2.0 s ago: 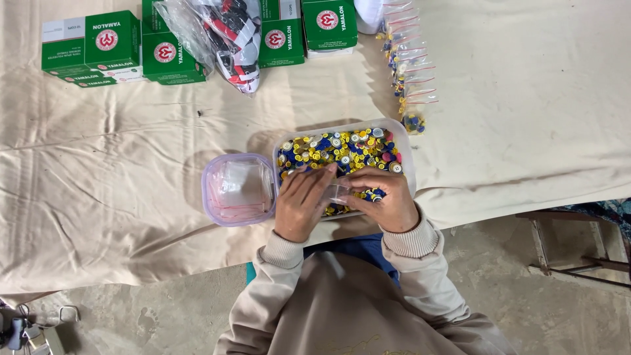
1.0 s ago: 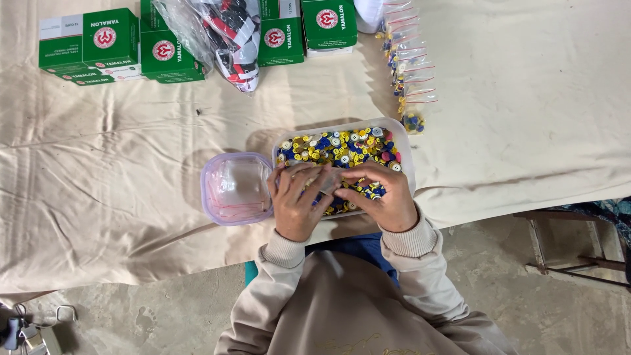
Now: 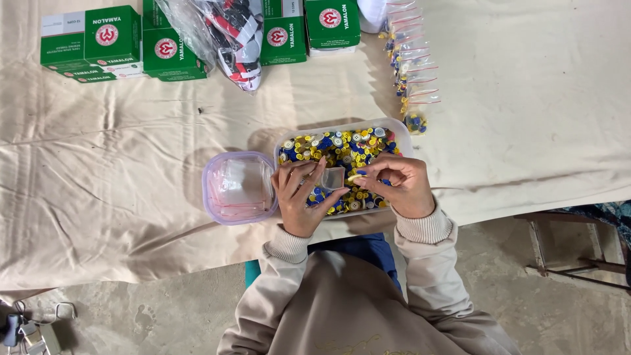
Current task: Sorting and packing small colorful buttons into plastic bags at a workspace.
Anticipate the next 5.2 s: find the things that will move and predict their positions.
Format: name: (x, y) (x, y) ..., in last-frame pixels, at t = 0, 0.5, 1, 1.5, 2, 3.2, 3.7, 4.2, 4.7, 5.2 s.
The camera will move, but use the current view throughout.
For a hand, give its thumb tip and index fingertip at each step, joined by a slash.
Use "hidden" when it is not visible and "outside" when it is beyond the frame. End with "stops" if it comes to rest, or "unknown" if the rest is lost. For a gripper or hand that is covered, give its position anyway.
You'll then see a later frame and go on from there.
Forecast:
small clear zip bag: (332, 178) (338, 180) (337, 179) (314, 174) (320, 175) (321, 177) (332, 180) (323, 176) (323, 176) (332, 181)
cream button: hidden hidden hidden hidden hidden hidden (342, 174) (318, 181) (317, 181) (325, 184)
left hand: (344, 185)/(324, 160) (348, 185)/(331, 161) (347, 184)/(333, 161) (326, 180)/(303, 156) (333, 183)/(310, 158) (333, 183)/(312, 159) (344, 184)/(327, 161) (336, 182)/(316, 158) (335, 182)/(314, 158) (344, 186)/(326, 161)
right hand: (357, 178)/(359, 172) (349, 182)/(354, 172) (342, 173)/(340, 166) (347, 162)/(347, 147) (350, 160)/(346, 155) (343, 161)/(342, 159) (338, 178)/(337, 169) (349, 157)/(346, 153) (347, 175)/(347, 171) (347, 177)/(346, 169)

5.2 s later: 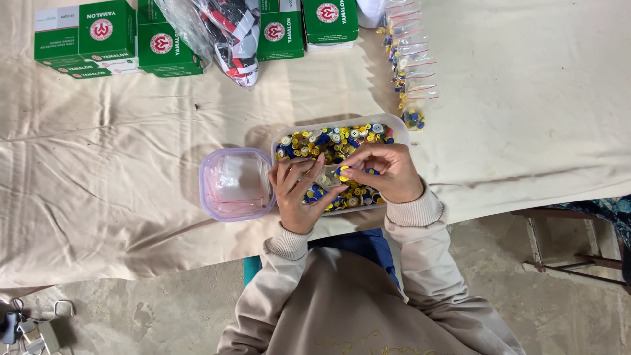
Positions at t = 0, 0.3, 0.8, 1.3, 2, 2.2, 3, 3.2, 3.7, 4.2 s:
right hand: (344, 173)/(343, 165) (340, 170)/(340, 160) (344, 173)/(342, 165) (338, 172)/(336, 166) (362, 174)/(360, 170) (360, 175)/(360, 173) (352, 170)/(350, 164) (347, 173)/(344, 166) (343, 171)/(342, 163) (339, 170)/(336, 159)

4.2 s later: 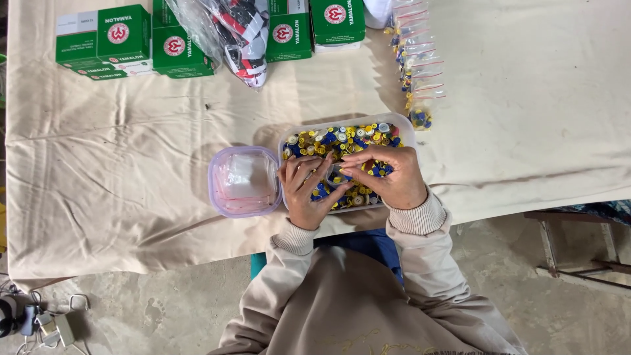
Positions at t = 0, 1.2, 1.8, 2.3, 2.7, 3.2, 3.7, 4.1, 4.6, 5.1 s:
pinch of yellow buttons: hidden hidden hidden hidden hidden hidden hidden (366, 175) (355, 168) (345, 169)
right hand: (344, 168)/(341, 157) (359, 167)/(358, 165) (350, 172)/(344, 165) (346, 173)/(340, 160) (341, 174)/(339, 169) (359, 174)/(357, 173) (358, 201)/(360, 193) (366, 181)/(366, 174) (351, 175)/(350, 162) (346, 171)/(340, 164)

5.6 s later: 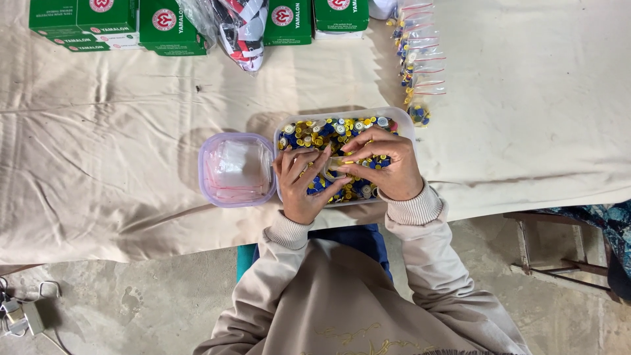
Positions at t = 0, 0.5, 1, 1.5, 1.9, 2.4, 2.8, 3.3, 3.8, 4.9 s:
right hand: (339, 166)/(343, 161) (351, 159)/(347, 149) (354, 157)/(346, 152) (360, 190)/(364, 183) (360, 183)/(360, 178) (352, 164)/(353, 156) (346, 167)/(347, 159) (345, 169)/(343, 159) (355, 153)/(355, 143) (365, 162)/(362, 152)

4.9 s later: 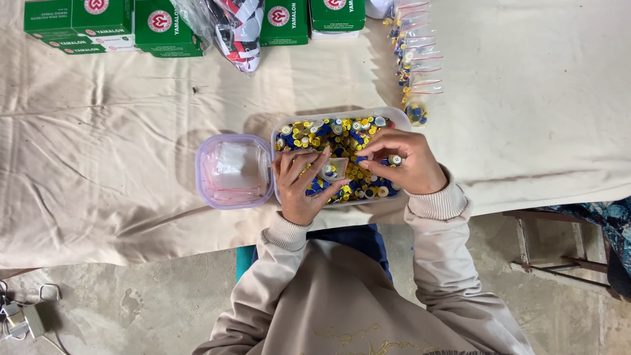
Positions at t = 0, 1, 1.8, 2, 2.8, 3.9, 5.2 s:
small clear zip bag: (334, 169) (333, 170) (335, 169) (335, 169) (336, 171) (353, 161) (385, 18)
left hand: (346, 175)/(329, 150) (345, 175)/(330, 151) (346, 175)/(330, 149) (346, 175)/(330, 149) (345, 174)/(330, 151) (350, 151)/(365, 159) (297, 198)/(306, 180)
right hand: (362, 163)/(359, 153) (340, 159)/(345, 155) (355, 165)/(352, 164) (359, 163)/(357, 160) (341, 165)/(338, 153) (362, 141)/(359, 139) (394, 5)/(394, 5)

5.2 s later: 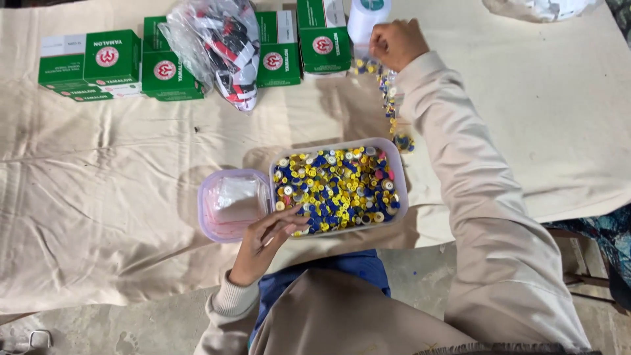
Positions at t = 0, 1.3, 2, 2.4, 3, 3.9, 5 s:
small clear zip bag: hidden hidden hidden hidden (237, 200) (227, 198) (341, 195)
left hand: (295, 228)/(302, 209) (256, 223)/(263, 206) (234, 212)/(234, 190) (232, 208)/(216, 191) (217, 199)/(215, 201) (198, 193)/(198, 194) (324, 217)/(305, 205)
right hand: (374, 47)/(374, 48) (362, 37)/(361, 30) (371, 37)/(366, 39) (368, 33)/(361, 31) (359, 43)/(361, 35) (343, 216)/(340, 208) (349, 214)/(357, 219)

